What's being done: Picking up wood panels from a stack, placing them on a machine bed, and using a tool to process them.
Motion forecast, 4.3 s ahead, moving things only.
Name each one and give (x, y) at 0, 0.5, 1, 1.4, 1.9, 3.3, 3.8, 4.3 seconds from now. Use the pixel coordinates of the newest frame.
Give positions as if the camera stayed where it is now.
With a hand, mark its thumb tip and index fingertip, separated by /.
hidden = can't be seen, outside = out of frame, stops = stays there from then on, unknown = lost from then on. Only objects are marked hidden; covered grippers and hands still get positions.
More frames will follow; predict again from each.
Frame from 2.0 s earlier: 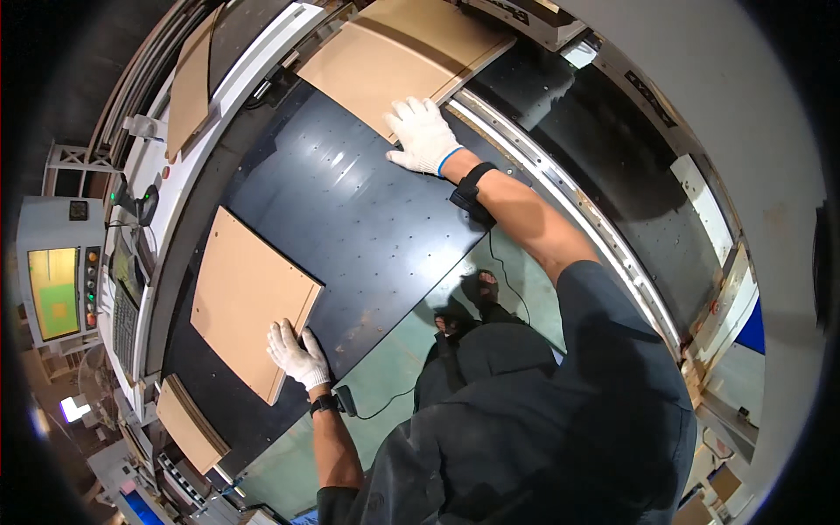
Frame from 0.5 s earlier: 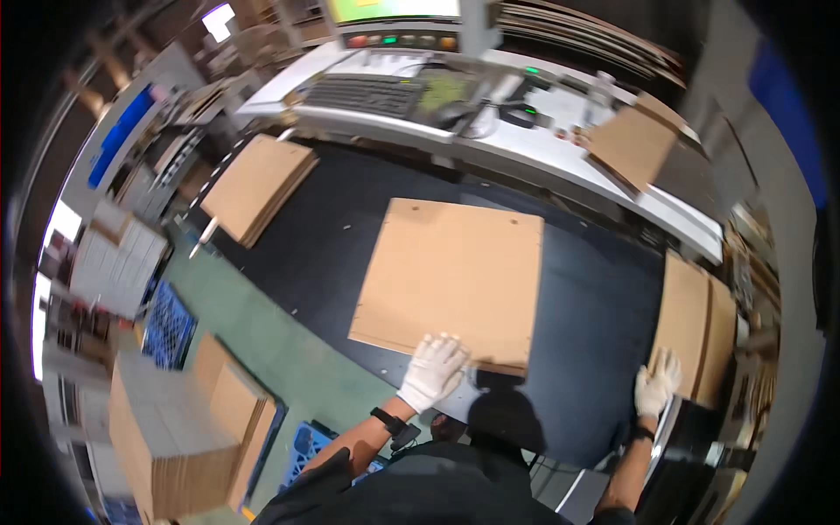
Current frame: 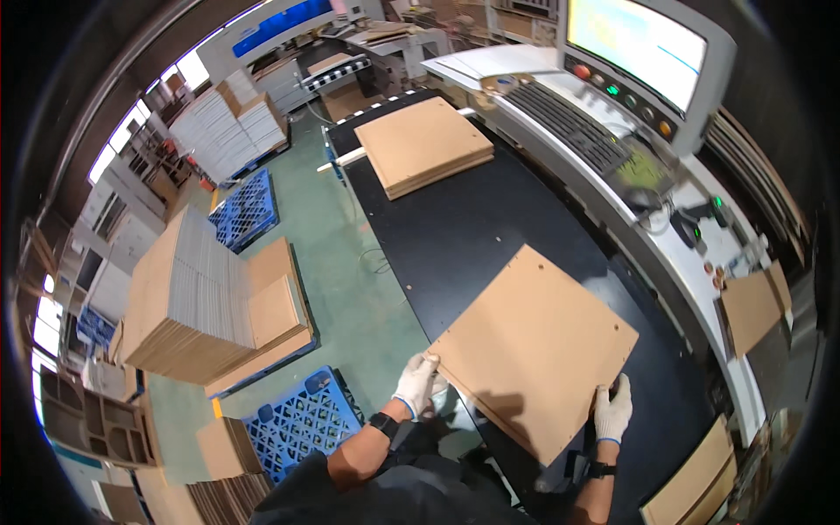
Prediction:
drilled tan wood panel: (535, 348) (485, 334) (458, 258) (445, 187) (420, 151) (419, 143) stops
blue air blow gun: (336, 165) (336, 165) (336, 165) (336, 165) (336, 165) (360, 166) (389, 123) (471, 94)
left hand: (431, 356)/(428, 355) (404, 329)/(415, 319) (395, 264)/(406, 253) (398, 201)/(408, 204) (383, 166)/(374, 178) (323, 148)/(330, 150) (323, 232)/(322, 237) (292, 302)/(291, 307)
right hand: (604, 388)/(624, 377) (580, 374)/(571, 374) (541, 317)/(533, 311) (506, 220)/(506, 223) (467, 170)/(474, 186) (334, 152)/(348, 149) (368, 116)/(378, 111) (457, 90)/(467, 87)

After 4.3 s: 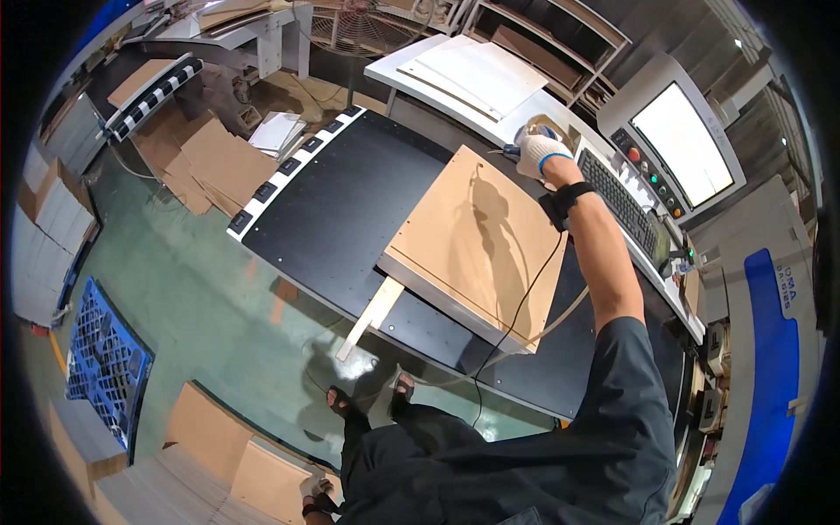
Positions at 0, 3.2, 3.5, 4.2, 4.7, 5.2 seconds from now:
left hand: (321, 473)/(321, 477) (155, 382)/(156, 385) (168, 389)/(175, 394) (87, 267)/(91, 268) (60, 230)/(62, 229) (44, 227)/(40, 234)
right hand: (525, 163)/(531, 156) (263, 304)/(267, 311) (179, 241)/(181, 245) (91, 200)/(95, 203) (81, 161)/(83, 165) (81, 157)/(84, 159)

